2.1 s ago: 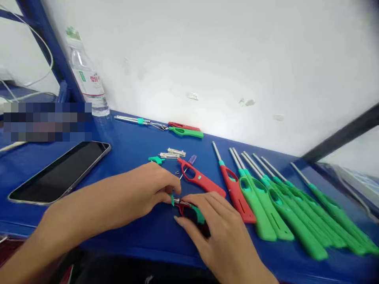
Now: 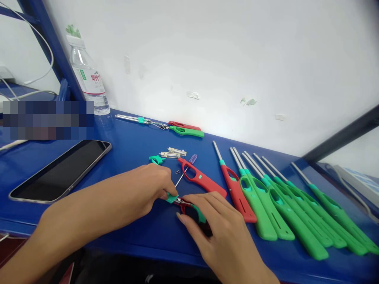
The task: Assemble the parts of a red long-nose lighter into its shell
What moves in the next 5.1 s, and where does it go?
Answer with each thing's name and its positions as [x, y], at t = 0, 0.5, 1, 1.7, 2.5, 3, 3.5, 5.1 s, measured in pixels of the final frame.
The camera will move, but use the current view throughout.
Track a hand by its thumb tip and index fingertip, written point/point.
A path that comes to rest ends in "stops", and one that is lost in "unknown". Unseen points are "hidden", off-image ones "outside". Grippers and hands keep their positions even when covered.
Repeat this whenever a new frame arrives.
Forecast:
left hand: [158, 190]/[171, 204] [157, 193]/[170, 203] [157, 194]/[170, 201] [160, 192]/[173, 201] [161, 192]/[173, 201] [160, 193]/[174, 198] [167, 194]/[170, 205] [167, 194]/[172, 201]

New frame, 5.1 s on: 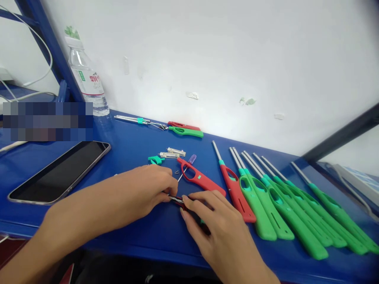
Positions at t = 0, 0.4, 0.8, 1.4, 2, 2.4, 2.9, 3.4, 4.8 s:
red long-nose lighter body with metal nozzle and green trigger: [193, 212] [193, 212] [193, 212] [193, 213] [196, 216] [194, 217] [194, 217] [195, 218] [193, 223]
left hand: [166, 195]/[171, 201] [165, 198]/[172, 199] [165, 192]/[171, 202] [168, 197]/[176, 206] [170, 212]/[190, 206] [168, 209]/[187, 207] [169, 207]/[188, 205] [175, 208]/[188, 205] [178, 210]/[182, 217]
right hand: [186, 209]/[181, 202] [187, 209]/[181, 202] [186, 210]/[182, 203] [185, 213]/[181, 203] [173, 232]/[183, 192] [174, 228]/[180, 197] [175, 228]/[181, 199] [175, 227]/[183, 194] [194, 213]/[180, 213]

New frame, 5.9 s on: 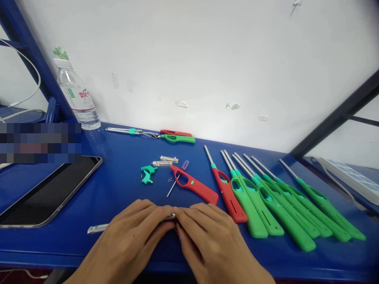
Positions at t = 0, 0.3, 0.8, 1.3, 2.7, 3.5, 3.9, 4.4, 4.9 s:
red long-nose lighter body with metal nozzle and green trigger: [178, 222] [180, 224] [179, 226] [180, 227] [181, 230] [181, 228] [180, 230] [189, 231] [189, 229]
left hand: [165, 222]/[178, 223] [168, 216]/[177, 216] [163, 216]/[172, 214] [162, 216]/[174, 221] [168, 218]/[168, 233] [163, 217]/[166, 228] [162, 218]/[168, 228] [162, 222]/[176, 220] [155, 208]/[161, 206]
right hand: [181, 229]/[170, 211] [174, 231]/[170, 212] [174, 233]/[170, 208] [172, 231]/[171, 217] [172, 233]/[171, 224] [173, 234]/[170, 228] [172, 232]/[171, 225] [218, 221]/[209, 215] [203, 199]/[193, 183]

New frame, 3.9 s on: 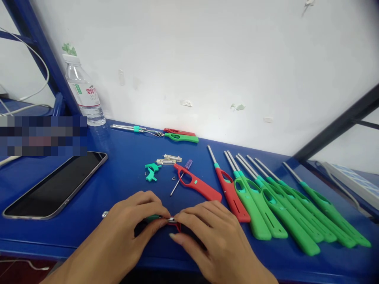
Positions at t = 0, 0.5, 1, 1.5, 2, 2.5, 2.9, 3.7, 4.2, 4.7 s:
red long-nose lighter body with metal nozzle and green trigger: [185, 228] [193, 230] [193, 227] [192, 227] [189, 229] [190, 229] [191, 230] [191, 231] [191, 229] [197, 234]
red lighter shell cover half: [198, 184] [198, 184] [198, 184] [200, 186] [206, 222] [204, 227] [204, 229] [203, 230] [203, 228] [208, 236]
left hand: [166, 215]/[172, 226] [167, 219]/[181, 218] [160, 205]/[165, 203] [159, 213]/[166, 200] [158, 219]/[165, 190] [164, 220]/[181, 207] [163, 219]/[179, 214] [154, 229]/[170, 215] [160, 225]/[167, 212] [145, 228]/[174, 217]
right hand: [177, 230]/[175, 222] [223, 221]/[214, 215] [207, 199]/[197, 182] [209, 197]/[201, 180] [226, 240]/[207, 220] [225, 234]/[206, 221] [226, 237]/[205, 221] [222, 244]/[203, 224] [222, 244]/[206, 223] [217, 243]/[198, 215]

